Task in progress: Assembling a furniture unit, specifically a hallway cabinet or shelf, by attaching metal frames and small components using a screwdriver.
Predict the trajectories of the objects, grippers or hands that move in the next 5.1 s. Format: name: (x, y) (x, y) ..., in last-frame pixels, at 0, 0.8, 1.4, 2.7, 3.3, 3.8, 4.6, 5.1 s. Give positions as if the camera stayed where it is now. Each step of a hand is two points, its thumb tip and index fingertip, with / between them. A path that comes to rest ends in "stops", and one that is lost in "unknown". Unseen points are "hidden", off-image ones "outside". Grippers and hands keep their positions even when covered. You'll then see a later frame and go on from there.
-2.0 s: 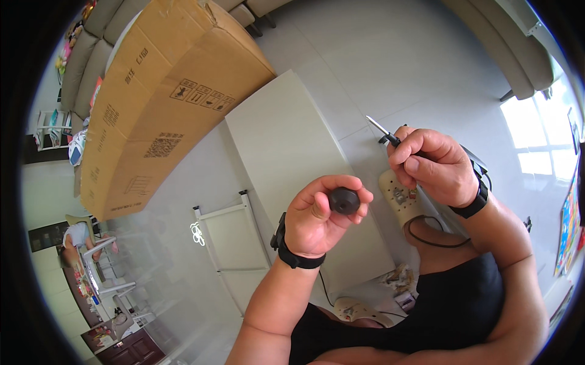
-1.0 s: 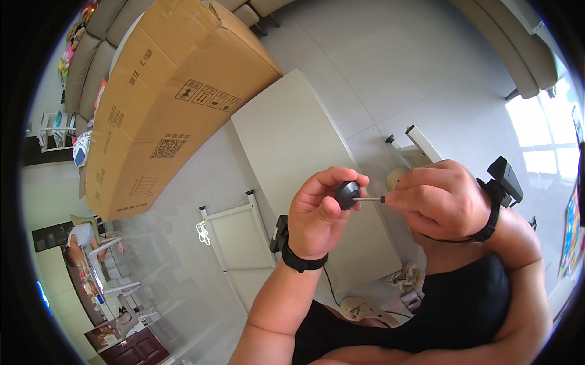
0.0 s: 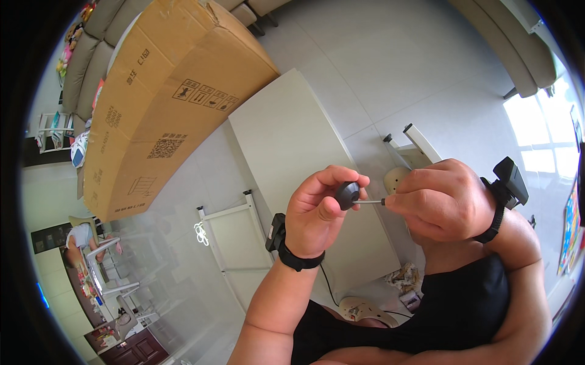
left hand: (328, 206)/(352, 171) (333, 205)/(357, 172) (336, 205)/(358, 172) (330, 208)/(359, 176) (334, 207)/(361, 180) (327, 210)/(354, 178) (336, 209)/(359, 178) (324, 204)/(347, 174)
right hand: (415, 199)/(400, 197) (420, 199)/(407, 193) (419, 200)/(405, 194) (424, 206)/(411, 200) (420, 207)/(403, 201) (426, 205)/(413, 200) (414, 220)/(404, 203) (425, 218)/(412, 198)

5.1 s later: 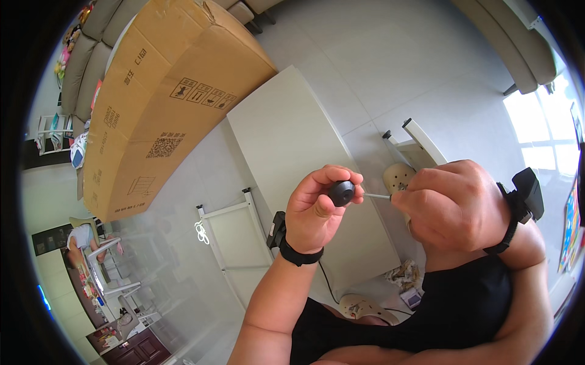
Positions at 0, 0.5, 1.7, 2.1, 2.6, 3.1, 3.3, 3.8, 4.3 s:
small black-handled screwdriver: (389, 197) (373, 198) (370, 191) (441, 95) (434, 115) stops
round black plastic foot: (341, 193) (345, 191) (349, 182) (355, 125) (402, 111) (408, 114) stops
white metal side frame: (430, 156) (430, 156) (430, 156) (430, 156) (453, 175) (456, 178) (456, 179) stops
left hand: (321, 202)/(345, 171) (329, 201)/(351, 169) (332, 192)/(350, 161) (354, 117)/(358, 103) (398, 113)/(403, 97) (406, 115)/(411, 99) (407, 116)/(412, 100) (408, 114)/(415, 103) (404, 115)/(411, 100)
right hand: (424, 215)/(411, 195) (413, 218)/(410, 203) (405, 212)/(403, 198) (441, 123)/(438, 112) (428, 144)/(434, 127) stops

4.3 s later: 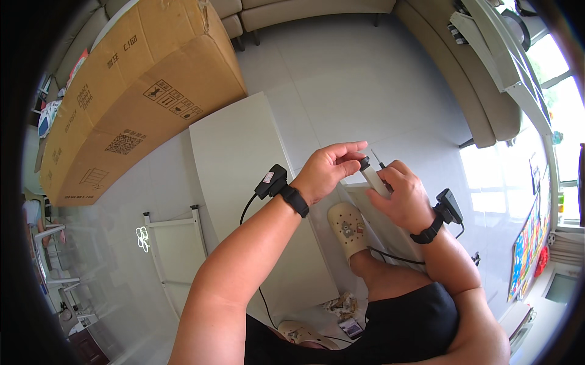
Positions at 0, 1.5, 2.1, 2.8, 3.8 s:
small black-handled screwdriver: (382, 165) (355, 193) (368, 194) (391, 168) (384, 160)
round black plastic foot: (363, 162) (348, 216) (349, 211) hidden (341, 183)
white metal side frame: (395, 228) (347, 278) (345, 279) (381, 234) (368, 229)
left hand: (358, 161)/(367, 148) (356, 224)/(338, 221) (356, 210)/(353, 193) (352, 145)/(360, 158) (344, 166)/(348, 177)
right hand: (373, 191)/(380, 176) (357, 222)/(345, 199) (359, 213)/(355, 199) (376, 193)/(382, 171) (378, 192)/(375, 163)

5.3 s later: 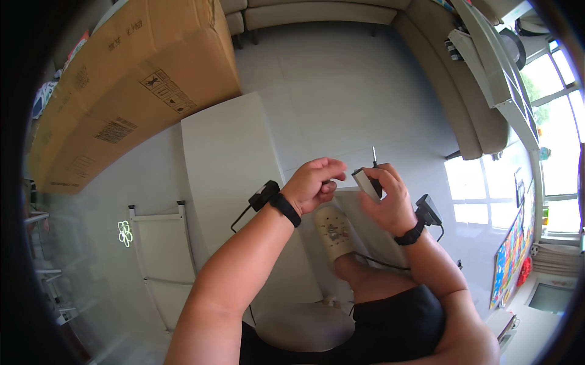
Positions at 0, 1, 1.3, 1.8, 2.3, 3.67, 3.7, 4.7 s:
small black-handled screwdriver: (376, 168) (378, 168) (380, 165) (384, 165) (377, 169) (377, 171) (376, 172) (382, 157)
round black plastic foot: (325, 185) (303, 193) (296, 196) hidden hidden hidden hidden hidden
left hand: (337, 161)/(346, 166) (300, 180)/(317, 166) (297, 179)/(313, 169) (359, 170)/(361, 176) (363, 169)/(362, 172) (359, 170)/(358, 170) (360, 170)/(359, 170) (329, 179)/(328, 182)
right hand: (369, 192)/(372, 169) (368, 192)/(370, 167) (367, 192)/(369, 168) (367, 190)/(372, 167) (366, 191)/(370, 170) (367, 192)/(371, 172) (367, 192)/(371, 172) (382, 179)/(391, 174)

